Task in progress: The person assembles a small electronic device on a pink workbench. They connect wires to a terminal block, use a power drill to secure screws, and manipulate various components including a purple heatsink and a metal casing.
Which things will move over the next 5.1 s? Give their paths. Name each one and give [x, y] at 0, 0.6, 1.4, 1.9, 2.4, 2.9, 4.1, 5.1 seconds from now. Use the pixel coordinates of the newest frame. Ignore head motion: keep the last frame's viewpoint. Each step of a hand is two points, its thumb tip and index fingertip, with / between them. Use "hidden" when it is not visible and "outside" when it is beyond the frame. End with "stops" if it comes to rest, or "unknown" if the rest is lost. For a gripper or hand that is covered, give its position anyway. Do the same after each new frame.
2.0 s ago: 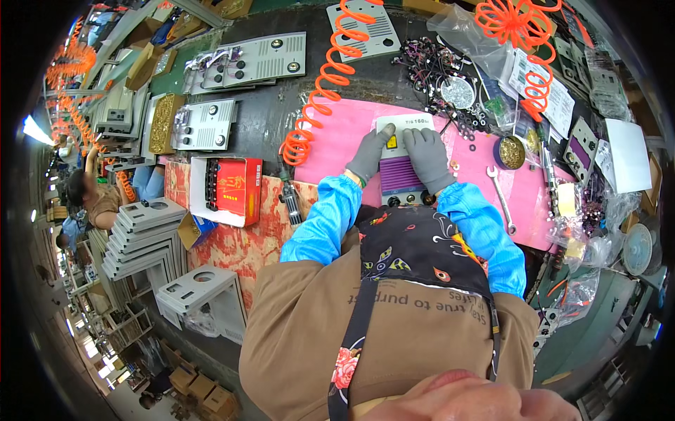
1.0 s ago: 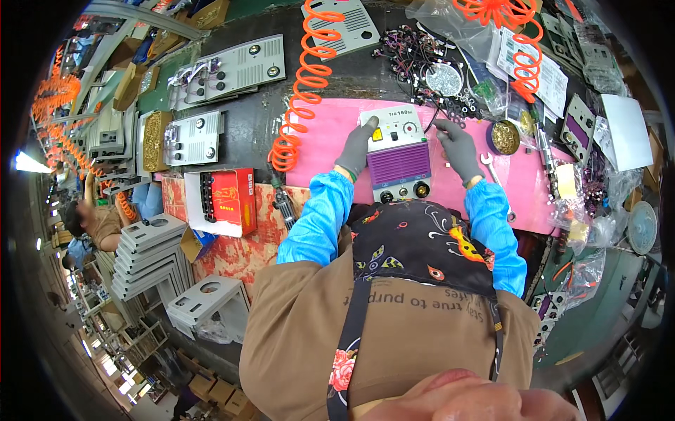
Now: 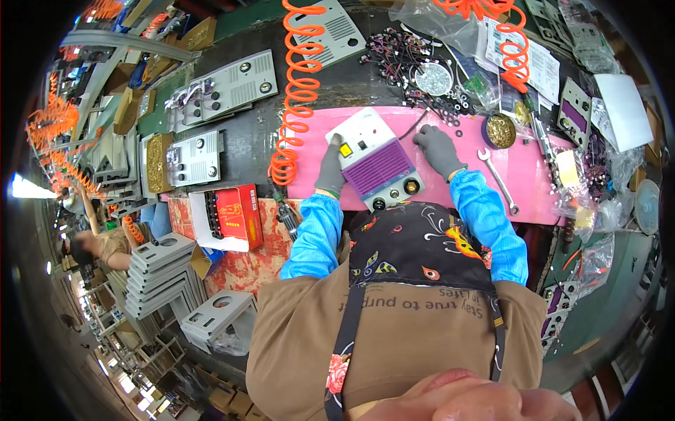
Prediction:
grey metal panel with purple vent: [374, 161] [394, 162] [380, 159] [378, 157] [390, 160] [395, 162] [393, 159] [357, 155]
silver combination wrench: [498, 181] [498, 181] [498, 181] [498, 181] [498, 181] [493, 175] [455, 142] [485, 178]
left hand: [336, 136]/[352, 137] [372, 128]/[384, 132] [364, 128]/[379, 127] [359, 127]/[378, 130] [364, 127]/[378, 131] [368, 124]/[381, 130] [366, 125]/[380, 129] [345, 130]/[346, 121]
right hand: [421, 144]/[417, 140] [410, 136]/[403, 127] [378, 141]/[382, 138] [373, 146]/[378, 137] [477, 150]/[484, 135] [501, 202]/[501, 196] [461, 172]/[469, 152] [443, 167]/[447, 148]

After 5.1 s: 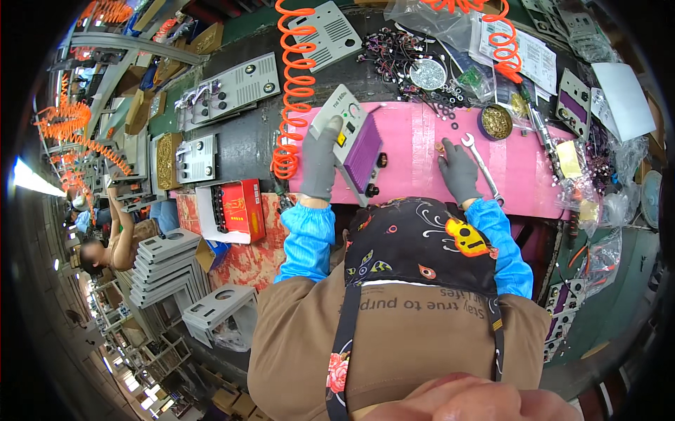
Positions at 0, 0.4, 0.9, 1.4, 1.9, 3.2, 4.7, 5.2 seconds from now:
grey metal panel with purple vent: [351, 144] [379, 137] [387, 138] [391, 133] [394, 129] [371, 143] stops
small brass nut: [440, 148] hidden hidden hidden hidden [447, 157] [392, 174] [415, 168]
left hand: [337, 119]/[340, 112] [405, 115]/[379, 97] [388, 121]/[374, 111] [374, 143]/[372, 147] [384, 127]/[383, 144] [442, 162]/[440, 154] [374, 176]/[368, 162] [394, 177]/[395, 169]
right hand: [441, 159]/[445, 141] [441, 153]/[441, 145] [446, 160]/[442, 148] [428, 175]/[424, 160] [434, 165]/[426, 157] [449, 156]/[449, 151] [397, 174]/[391, 159] [416, 178]/[410, 154]

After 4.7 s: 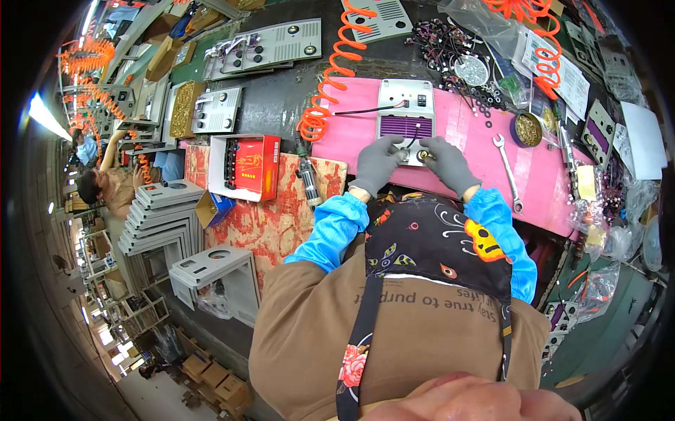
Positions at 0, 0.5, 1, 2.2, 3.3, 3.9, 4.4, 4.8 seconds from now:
small brass nut: [424, 155] [451, 152] [451, 155] hidden hidden hidden hidden hidden
left hand: [404, 154]/[400, 140] [423, 161]/[424, 153] [400, 146]/[396, 131] [383, 162]/[375, 148] [378, 157]/[368, 144] [401, 210]/[403, 207] [430, 236]/[431, 234] [420, 251]/[422, 251]
right hand: [427, 157]/[423, 142] [447, 163]/[445, 139] [449, 163]/[446, 144] [428, 148]/[432, 142] [448, 154]/[449, 141] [424, 147]/[419, 137] [452, 126]/[446, 119] [461, 199]/[457, 193]

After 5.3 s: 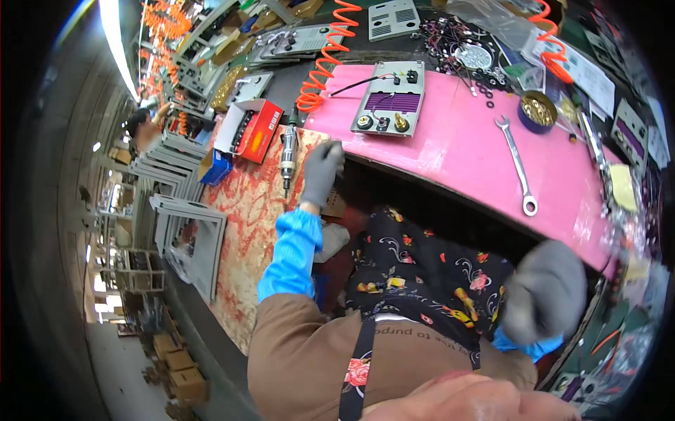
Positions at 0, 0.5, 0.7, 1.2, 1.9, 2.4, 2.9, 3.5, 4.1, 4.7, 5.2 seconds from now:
grey metal panel with purple vent: [390, 99] [395, 97] [413, 107] [463, 143] [475, 155] stops
left hand: [339, 147]/[343, 146] [373, 104]/[371, 104] [384, 114]/[384, 117] [426, 138]/[424, 135] [430, 111]/[434, 108] [419, 109]/[422, 104] [420, 111]/[423, 105] [432, 112]/[435, 106] [417, 110]/[420, 104] stops
right hand: [510, 278]/[519, 281] outside outside outside [633, 284]/[634, 275] [633, 264]/[636, 265] [640, 251]/[639, 250] [645, 311]/[640, 317] [638, 276]/[636, 276] [635, 279]/[634, 282] [636, 301]/[635, 299]

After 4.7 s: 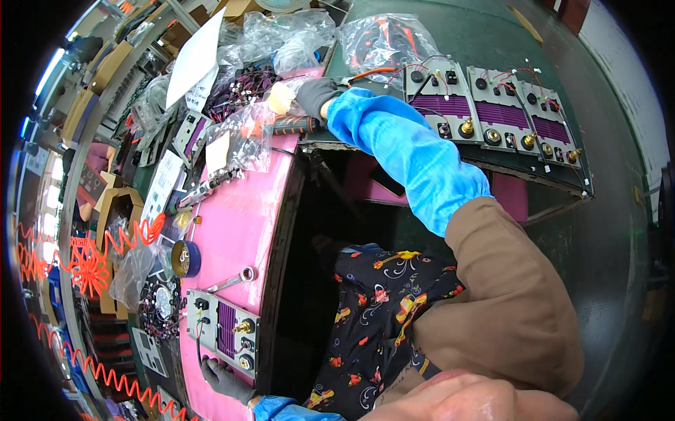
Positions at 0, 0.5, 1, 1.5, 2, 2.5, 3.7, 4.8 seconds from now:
red and black twisted wire: hidden hidden hidden hidden [197, 285] [156, 288] [176, 288] [179, 289]
left hand: [208, 363]/[205, 358] [211, 361]/[208, 356] [212, 361]/[210, 356] [206, 373]/[202, 369] [214, 306]/[196, 298] [171, 312]/[174, 306] [209, 311]/[206, 314] [209, 309]/[207, 313]
right hand: [309, 91]/[313, 88] [317, 81]/[318, 82] [294, 73]/[300, 69] [302, 48]/[309, 52] [177, 271]/[187, 270] [164, 305]/[166, 304] [181, 300]/[183, 301] [183, 300]/[187, 299]

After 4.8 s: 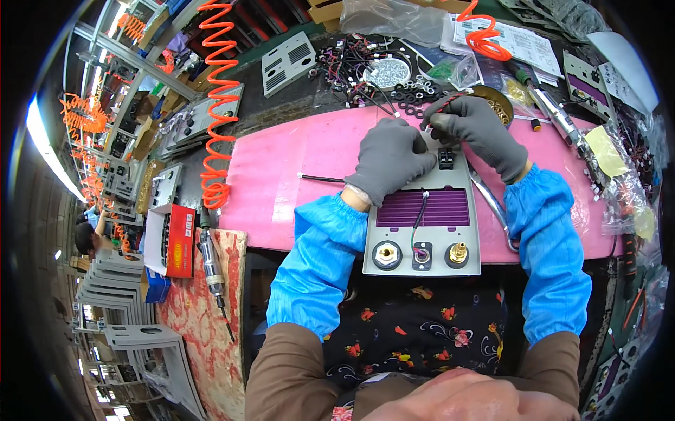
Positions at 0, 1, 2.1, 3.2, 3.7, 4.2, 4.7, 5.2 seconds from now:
red and black twisted wire: [443, 106] [590, 203] hidden [437, 110] [435, 110] [433, 111] [433, 111] [435, 121]
right hand: [433, 117]/[428, 119] [505, 192]/[495, 184] [580, 293]/[581, 262] [430, 123]/[424, 122] [429, 124]/[421, 123] [428, 127]/[419, 125] [428, 128]/[419, 125] [430, 138]/[421, 134]

